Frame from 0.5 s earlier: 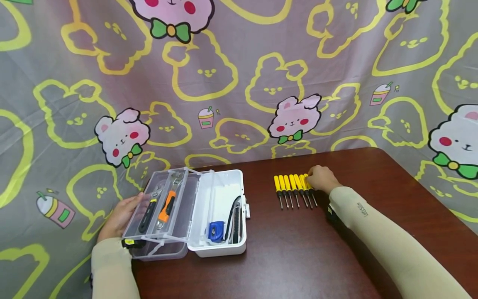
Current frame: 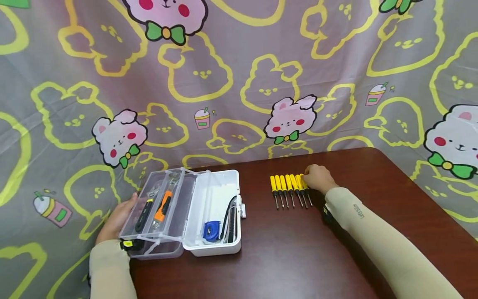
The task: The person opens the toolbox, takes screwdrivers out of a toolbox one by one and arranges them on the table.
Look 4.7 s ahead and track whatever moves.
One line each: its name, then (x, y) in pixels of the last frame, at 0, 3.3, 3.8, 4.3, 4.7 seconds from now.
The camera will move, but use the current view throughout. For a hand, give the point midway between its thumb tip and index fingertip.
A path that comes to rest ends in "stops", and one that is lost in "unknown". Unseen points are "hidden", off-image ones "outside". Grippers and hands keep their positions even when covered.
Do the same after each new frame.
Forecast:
right hand: (304, 176) (240, 201) stops

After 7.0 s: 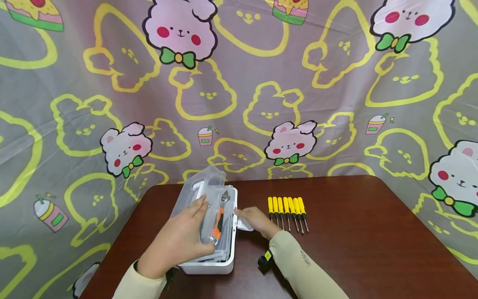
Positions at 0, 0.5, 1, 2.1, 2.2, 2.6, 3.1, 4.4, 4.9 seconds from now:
left hand: (210, 223) (220, 229) (227, 236) (234, 238) (230, 229) (197, 208) (191, 202) stops

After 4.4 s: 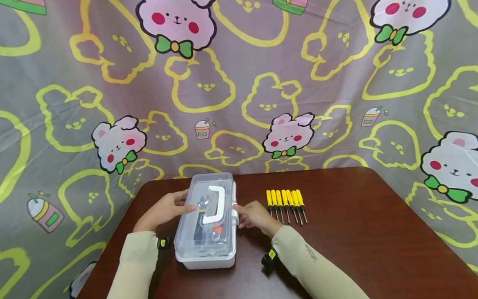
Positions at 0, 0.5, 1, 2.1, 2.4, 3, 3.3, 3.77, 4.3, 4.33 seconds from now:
white plastic toolbox with clear lid: (208, 221) (208, 219) (208, 219) (208, 218) (208, 217) (208, 214) stops
left hand: (192, 199) (192, 200) (186, 215) (186, 232) (179, 223) (168, 221) (170, 228) (174, 226) (173, 219) (173, 218)
right hand: (233, 213) (233, 212) (234, 189) (228, 177) (235, 178) (234, 171) (226, 167) (225, 173) (230, 174) (230, 174)

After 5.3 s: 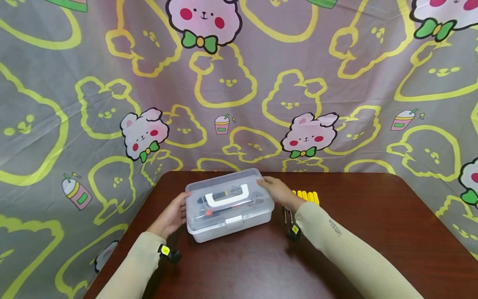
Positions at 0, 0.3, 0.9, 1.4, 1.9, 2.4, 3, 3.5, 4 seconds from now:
white plastic toolbox with clear lid: (229, 204) (229, 203) (230, 202) (231, 202) (230, 202) (232, 199) (234, 192) (235, 187) (235, 183)
left hand: (193, 196) (197, 191) (203, 185) (199, 186) (193, 204) (195, 201) (198, 193) (200, 187) (201, 182)
right hand: (258, 180) (261, 183) (266, 189) (271, 195) (265, 202) (266, 198) (268, 190) (267, 183) (268, 180)

